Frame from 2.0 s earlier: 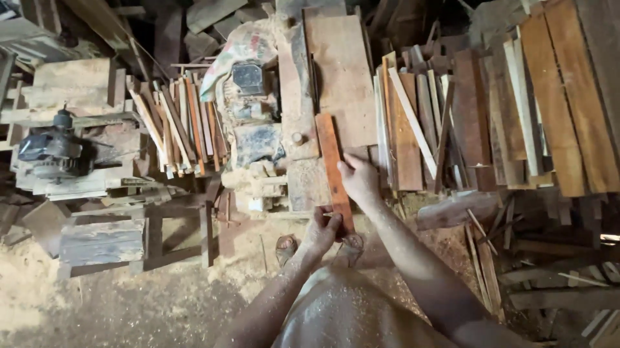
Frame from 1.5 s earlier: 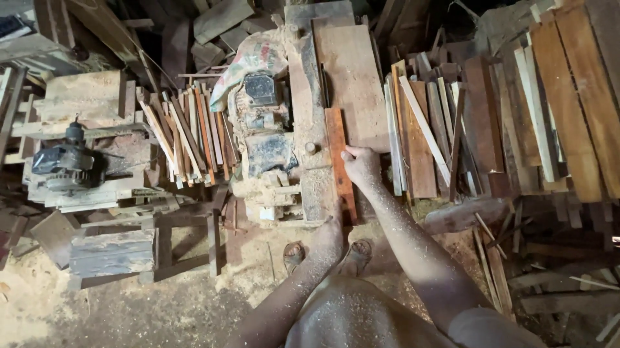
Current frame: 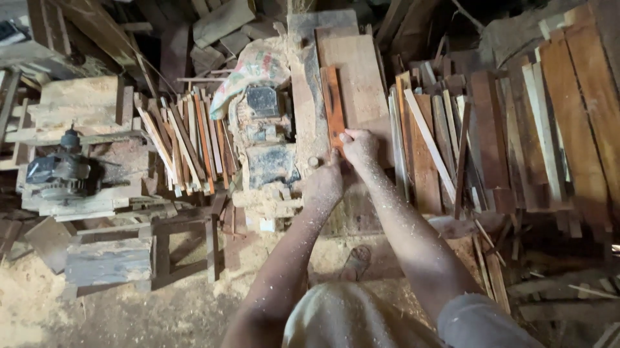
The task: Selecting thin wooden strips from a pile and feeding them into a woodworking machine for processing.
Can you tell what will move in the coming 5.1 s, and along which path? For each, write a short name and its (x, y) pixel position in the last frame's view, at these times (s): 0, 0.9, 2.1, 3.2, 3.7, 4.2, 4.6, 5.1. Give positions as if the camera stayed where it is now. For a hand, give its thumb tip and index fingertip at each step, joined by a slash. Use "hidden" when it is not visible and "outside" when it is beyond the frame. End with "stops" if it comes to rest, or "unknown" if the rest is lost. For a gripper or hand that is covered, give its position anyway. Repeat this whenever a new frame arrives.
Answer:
orange wooden slat: (334, 116) (357, 188) (340, 163) (351, 195) (376, 180) (341, 185) (337, 167) (334, 139)
left hand: (337, 179)/(335, 153) (366, 243)/(359, 238) (352, 228)/(341, 189) (357, 233)/(349, 218) (376, 214)/(380, 223) (357, 243)/(337, 217) (343, 240)/(344, 201) (347, 219)/(342, 183)
right hand: (341, 135)/(345, 131) (356, 174)/(362, 167) (336, 153)/(343, 149) (355, 199)/(364, 191) (363, 188)/(383, 175) (328, 175)/(337, 169) (329, 161)/(339, 158) (336, 167)/(341, 164)

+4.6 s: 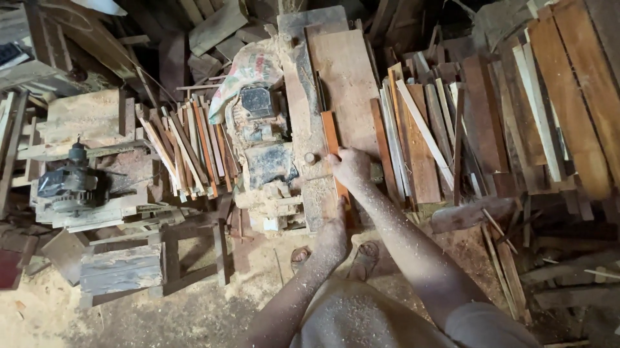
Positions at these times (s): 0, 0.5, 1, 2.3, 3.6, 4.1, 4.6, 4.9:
orange wooden slat: (335, 162) (330, 134) (326, 114) (339, 181) (327, 119) (335, 157) (347, 177) (346, 176)
orange-brown wooden strip: hidden hidden hidden hidden hidden hidden (390, 131) (392, 147)
left hand: (345, 233)/(344, 194) (348, 213)/(341, 178) (337, 178)/(333, 147) (360, 256)/(344, 216) (345, 186)/(338, 155) (351, 207)/(340, 199) (362, 211)/(351, 209) (355, 210)/(353, 206)
right hand: (327, 157)/(337, 154) (334, 162)/(340, 159) (331, 140)/(335, 136) (331, 169)/(338, 164) (333, 145)/(337, 144) (335, 188)/(349, 189) (392, 157)/(404, 149) (358, 177)/(356, 172)

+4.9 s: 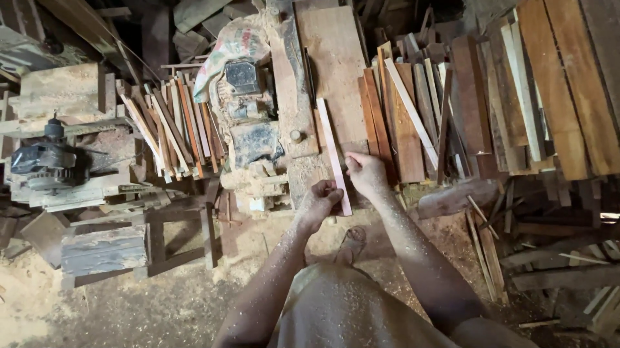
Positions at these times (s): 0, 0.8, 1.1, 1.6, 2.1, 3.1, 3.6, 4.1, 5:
orange wooden slat: (333, 157) (339, 156) (334, 160) (325, 153) (320, 132) (314, 97) (335, 174) (328, 165) (321, 135)
left hand: (342, 190)/(340, 187) (349, 190)/(340, 187) (342, 200)/(337, 199) (345, 227)/(331, 193) (337, 206)/(330, 176) (322, 167)/(321, 139) (326, 189)/(334, 210) (350, 219)/(336, 198) (337, 208)/(329, 169)
right hand: (345, 158)/(344, 153) (332, 147)/(337, 145) (328, 143)/(333, 138) (320, 140)/(322, 134) (316, 123)/(319, 120) (321, 129)/(321, 131) (341, 173)/(333, 167) (322, 163)/(325, 156) (320, 130)/(321, 125)

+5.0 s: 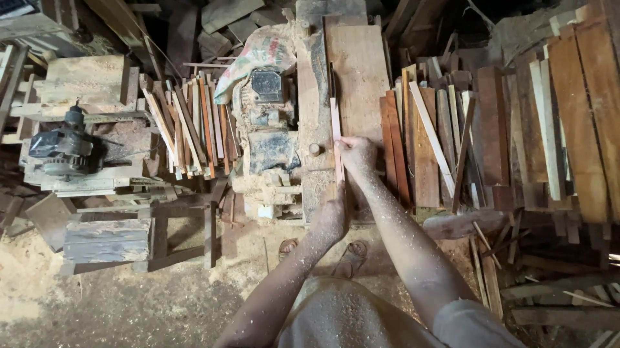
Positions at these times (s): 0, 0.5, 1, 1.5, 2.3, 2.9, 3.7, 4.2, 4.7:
orange wooden slat: (337, 147) (334, 120) (332, 103) (347, 174) (369, 162) (368, 151) (352, 150) (193, 121) (192, 107)
reddish-brown wooden strip: (389, 147) (389, 147) (389, 147) (389, 147) (389, 147) (388, 141) (372, 149) (215, 120) (210, 111)
orange-brown wooden strip: (400, 147) (400, 147) (400, 147) (400, 147) (401, 133) (392, 138) (377, 144) (228, 117) (220, 111)
thin pale wooden strip: hidden hidden hidden (359, 175) (383, 154) (381, 148) (364, 142) (211, 118) (206, 110)
left hand: (347, 222)/(342, 181) (348, 196)/(340, 160) (336, 166)/(337, 138) (359, 223)/(350, 214) (374, 206)/(369, 200) (386, 197)/(377, 188) (369, 213)/(366, 202) (215, 168)/(221, 168) (210, 146)/(199, 139)
right hand: (336, 142)/(338, 137) (337, 150)/(341, 150) (337, 126)/(340, 126) (363, 198)/(363, 195) (381, 184)/(393, 181) (386, 179)/(392, 178) (359, 200)/(368, 191) (223, 161)/(232, 170) (212, 144)/(220, 145)

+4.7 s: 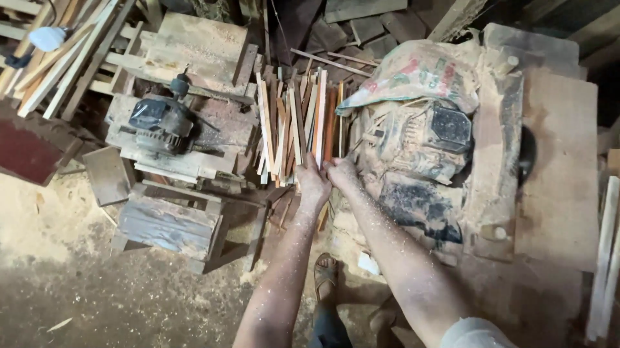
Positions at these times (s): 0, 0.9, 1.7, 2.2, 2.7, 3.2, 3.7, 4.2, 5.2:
thick dark red wooden block: outside outside outside outside outside outside outside outside (556, 295)
left hand: (325, 168)/(313, 155) (511, 315)/(506, 293) outside outside outside outside outside outside/(604, 341) outside/(500, 323)
right hand: (320, 162)/(324, 162) (510, 285)/(512, 265) outside outside outside outside outside outside (529, 294)/(557, 277)

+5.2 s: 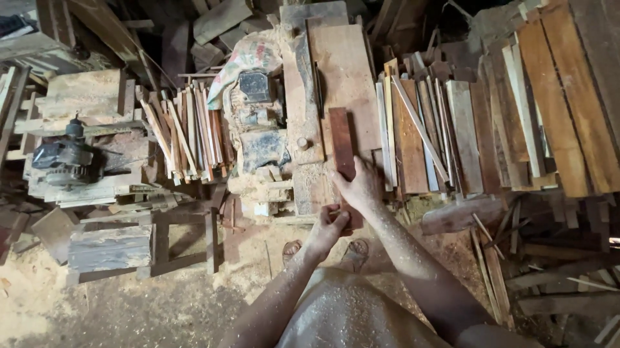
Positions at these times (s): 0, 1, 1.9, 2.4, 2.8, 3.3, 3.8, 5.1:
thick dark red wooden block: (345, 166) (333, 157) (330, 137) (329, 128) (328, 120) (327, 111) (326, 105) (324, 89)
left hand: (346, 213)/(338, 207) (341, 234)/(328, 206) (342, 201)/(330, 189) (339, 193)/(328, 181) (330, 169)/(326, 167) (326, 159)/(324, 159) (325, 151)/(324, 152) (328, 139)/(326, 138)
right hand: (330, 173)/(354, 156) (318, 160)/(341, 150) (315, 141)/(337, 137) (315, 132)/(336, 127) (316, 127)/(336, 125) (316, 119)/(332, 118) (315, 113)/(331, 111) (317, 112)/(330, 111)

